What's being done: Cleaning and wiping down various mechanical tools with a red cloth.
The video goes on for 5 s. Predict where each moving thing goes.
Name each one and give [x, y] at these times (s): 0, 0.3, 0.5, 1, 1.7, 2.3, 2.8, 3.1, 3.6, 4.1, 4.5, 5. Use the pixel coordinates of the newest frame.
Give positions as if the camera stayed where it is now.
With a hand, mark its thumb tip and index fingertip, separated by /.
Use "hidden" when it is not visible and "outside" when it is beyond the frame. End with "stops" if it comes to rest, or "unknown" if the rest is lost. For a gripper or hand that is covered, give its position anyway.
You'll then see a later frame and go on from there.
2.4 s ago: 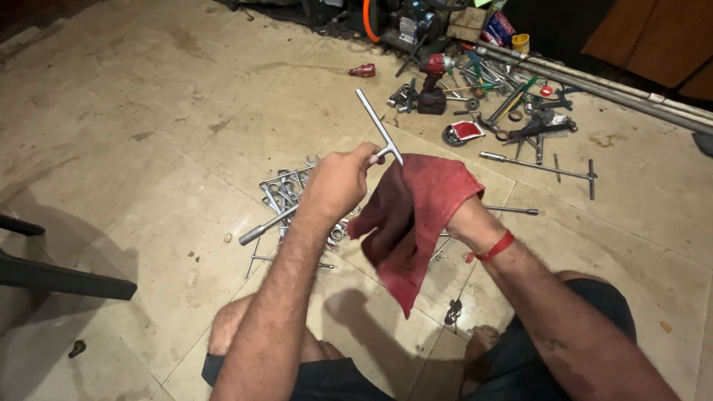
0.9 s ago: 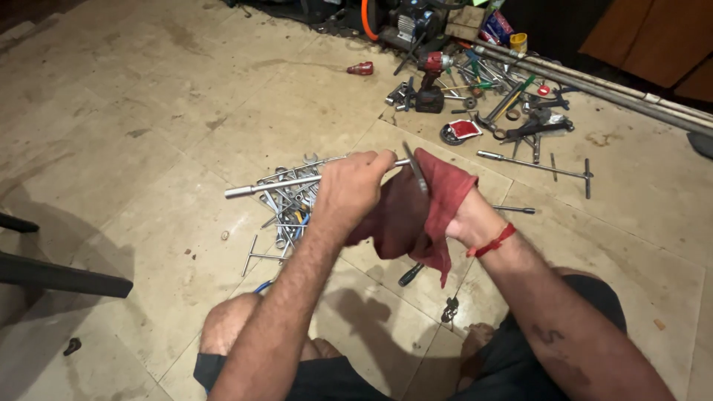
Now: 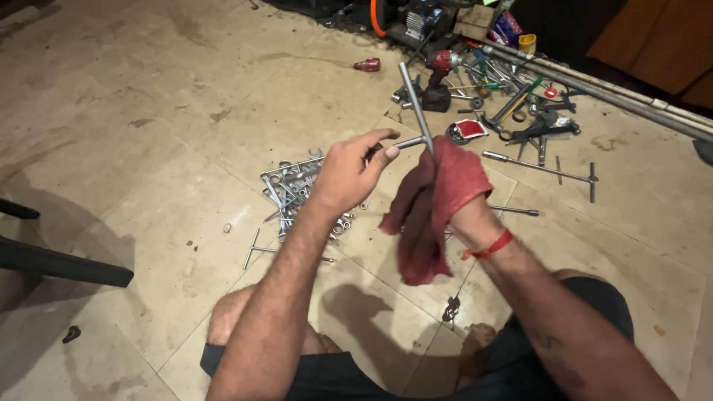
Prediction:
large chrome T-handle socket wrench: [362, 159] [372, 151] [384, 141] [436, 181] [493, 150] [498, 157] [496, 175] [479, 136] [419, 112] [374, 155] [360, 162] [333, 161]
red cloth: [437, 206] [445, 188] [436, 191] [472, 166] [517, 145] [521, 154] [506, 153] [477, 169] [412, 209] [396, 239] [391, 224] [381, 249]
left hand: [396, 151]/[396, 136] [385, 143]/[391, 136] [386, 139]/[382, 134] [429, 155]/[428, 149] [431, 188]/[430, 213] [437, 217]/[431, 206] [452, 237]/[457, 253] [449, 212]/[453, 223] [386, 156]/[389, 177] [281, 108]/[333, 100] [329, 109]/[341, 98] [295, 108]/[305, 99]
right hand: [423, 152]/[420, 180] [438, 147]/[419, 167] [421, 156]/[423, 145] [460, 126]/[439, 138] [524, 95]/[498, 119] [567, 95]/[554, 97] [560, 101]/[545, 99] [479, 113]/[461, 129] [414, 161]/[406, 172] [385, 195]/[377, 204] [356, 225]/[359, 229] [354, 224]/[353, 252]

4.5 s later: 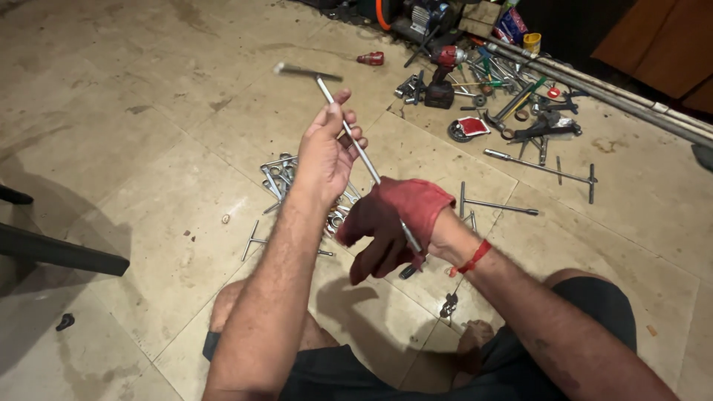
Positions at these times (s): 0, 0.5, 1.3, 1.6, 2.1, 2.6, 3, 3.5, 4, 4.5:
large chrome T-handle socket wrench: [365, 159] [338, 158] [312, 151] [309, 149] [298, 148] [299, 148] [302, 144] [285, 146] [301, 156] [288, 151]
red cloth: [396, 223] [385, 249] [372, 244] [396, 237] [393, 239] [390, 247] [380, 246] [397, 223] [389, 250] [411, 222]
left hand: [335, 105]/[347, 93] [300, 102]/[311, 93] [246, 97]/[267, 100] [239, 97]/[263, 100] [225, 98]/[250, 101] [229, 98]/[255, 101] [232, 90]/[258, 95] [215, 100]/[236, 102] [249, 118]/[253, 121] [232, 124]/[234, 127]
right hand: [360, 223]/[362, 228] [359, 222]/[356, 250] [374, 199]/[359, 213] [368, 226]/[367, 213] [368, 194]/[369, 237] [375, 221]/[380, 223] [376, 218]/[376, 218] [377, 257]/[377, 224] [381, 204]/[370, 227] [358, 222]/[363, 228]

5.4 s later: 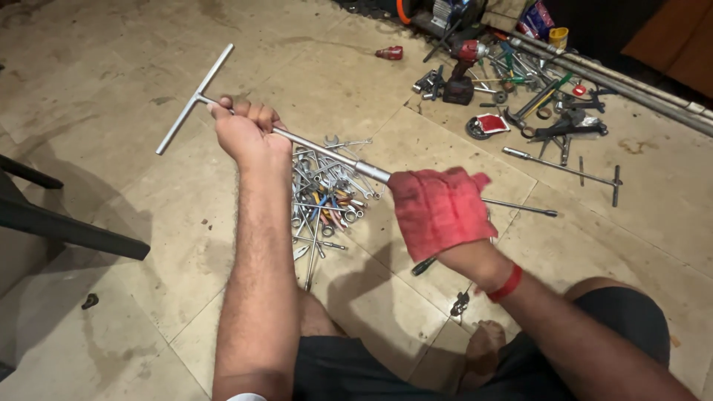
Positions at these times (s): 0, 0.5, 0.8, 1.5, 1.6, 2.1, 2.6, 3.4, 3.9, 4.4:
large chrome T-handle socket wrench: [290, 136] [287, 133] [295, 135] [295, 135] [298, 136] [298, 136] [298, 134] [298, 126] [302, 130] [351, 144]
red cloth: [439, 212] [430, 229] [436, 200] [444, 218] [450, 213] [443, 225] [442, 224] [435, 223] [439, 206] [407, 231]
left hand: [206, 105]/[228, 103] [199, 99]/[223, 98] [208, 102]/[230, 101] [214, 109]/[230, 106] [216, 109]/[233, 106] [215, 108]/[234, 106] [212, 96]/[236, 94] [211, 89]/[240, 89] [215, 92]/[242, 91] [289, 86]/[319, 94]
right hand: [396, 205]/[396, 201] [395, 213]/[394, 198] [404, 218]/[405, 195] [447, 225]/[425, 171] [430, 235]/[415, 184] [404, 283]/[366, 221] [421, 241]/[398, 246] [458, 169]/[436, 170] [469, 160]/[438, 166] [406, 206]/[395, 199]

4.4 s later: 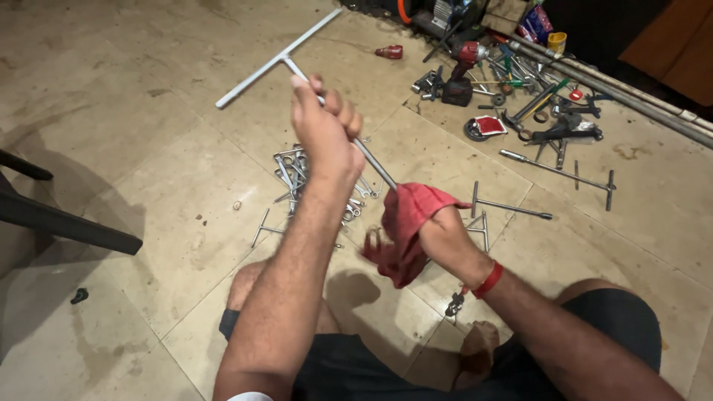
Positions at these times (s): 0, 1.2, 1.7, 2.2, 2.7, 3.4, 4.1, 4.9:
large chrome T-handle socket wrench: [354, 139] [416, 168] [444, 161] [422, 166] [361, 161] [386, 215] [320, 204] [325, 205]
red cloth: [408, 228] [435, 235] [440, 243] [446, 204] [447, 246] [414, 277] [414, 273] [412, 260]
left hand: [294, 79]/[324, 88] [393, 98]/[378, 65] [460, 145]/[466, 127] [406, 118]/[409, 119] [291, 110]/[295, 123] [366, 193]/[333, 192] [335, 205]/[333, 208] [334, 230]/[329, 223]
right hand: [407, 202]/[397, 196] [424, 170]/[416, 189] [448, 158]/[437, 165] [437, 181]/[434, 191] [453, 200]/[446, 199] [410, 242]/[404, 249] [411, 247]/[405, 259] [408, 243]/[403, 256]

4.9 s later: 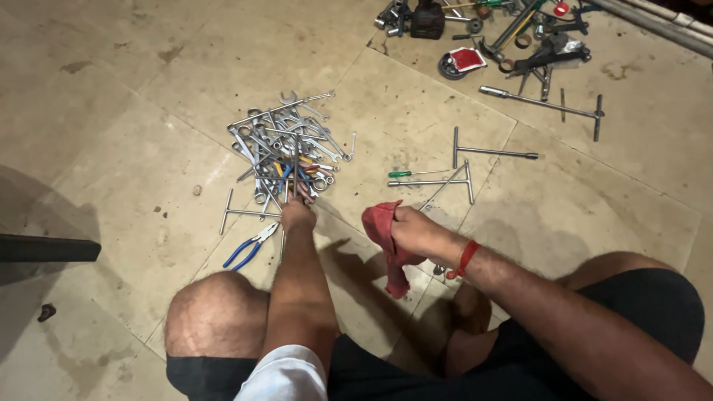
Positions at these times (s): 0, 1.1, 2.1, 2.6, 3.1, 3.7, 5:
red cloth: [388, 239] [427, 272] [498, 192] [391, 170] [375, 197] [380, 190] [363, 209]
long screwdriver with dark green handle: [432, 197] [444, 181] outside [412, 97] [278, 63] [308, 60] [197, 143]
left hand: [307, 208]/[301, 200] [408, 221]/[401, 215] [383, 91]/[393, 85] [380, 164]/[381, 150] [316, 104]/[365, 101] [208, 93]/[326, 56] [314, 101]/[333, 116]
right hand: [380, 222]/[378, 236] [431, 297]/[419, 297] [559, 137]/[508, 127] [397, 140]/[379, 129] [396, 125]/[369, 131] [395, 129]/[373, 113] [368, 159]/[360, 174]

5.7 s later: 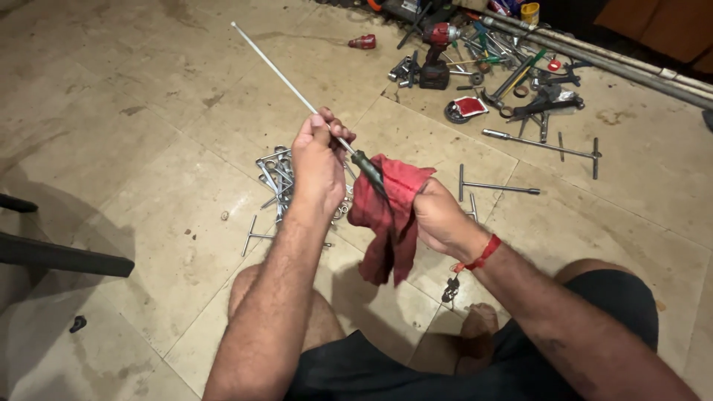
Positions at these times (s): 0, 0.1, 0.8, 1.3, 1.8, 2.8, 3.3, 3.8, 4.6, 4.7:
red cloth: [388, 214] [386, 209] [392, 229] [382, 229] [384, 232] [374, 233] [375, 235] [384, 235] [372, 234] [378, 230]
long screwdriver with dark green handle: [315, 114] [308, 116] [306, 116] [327, 112] [329, 117] [315, 118] [331, 117] [328, 123] [304, 121] [316, 120]
left hand: [317, 112]/[331, 115] [308, 112]/[323, 113] [307, 111]/[322, 113] [331, 112]/[345, 114] [336, 116]/[349, 117] [313, 112]/[324, 97] [329, 114]/[339, 103] [325, 118]/[334, 108] [307, 118]/[313, 107] [320, 120]/[327, 110]
right hand: [389, 181]/[373, 176] [389, 184]/[376, 179] [391, 194]/[377, 189] [380, 183]/[371, 194] [382, 192]/[368, 194] [375, 181]/[355, 189] [380, 187]/[364, 183] [384, 191]/[380, 202] [369, 206]/[359, 202] [374, 203]/[367, 205]

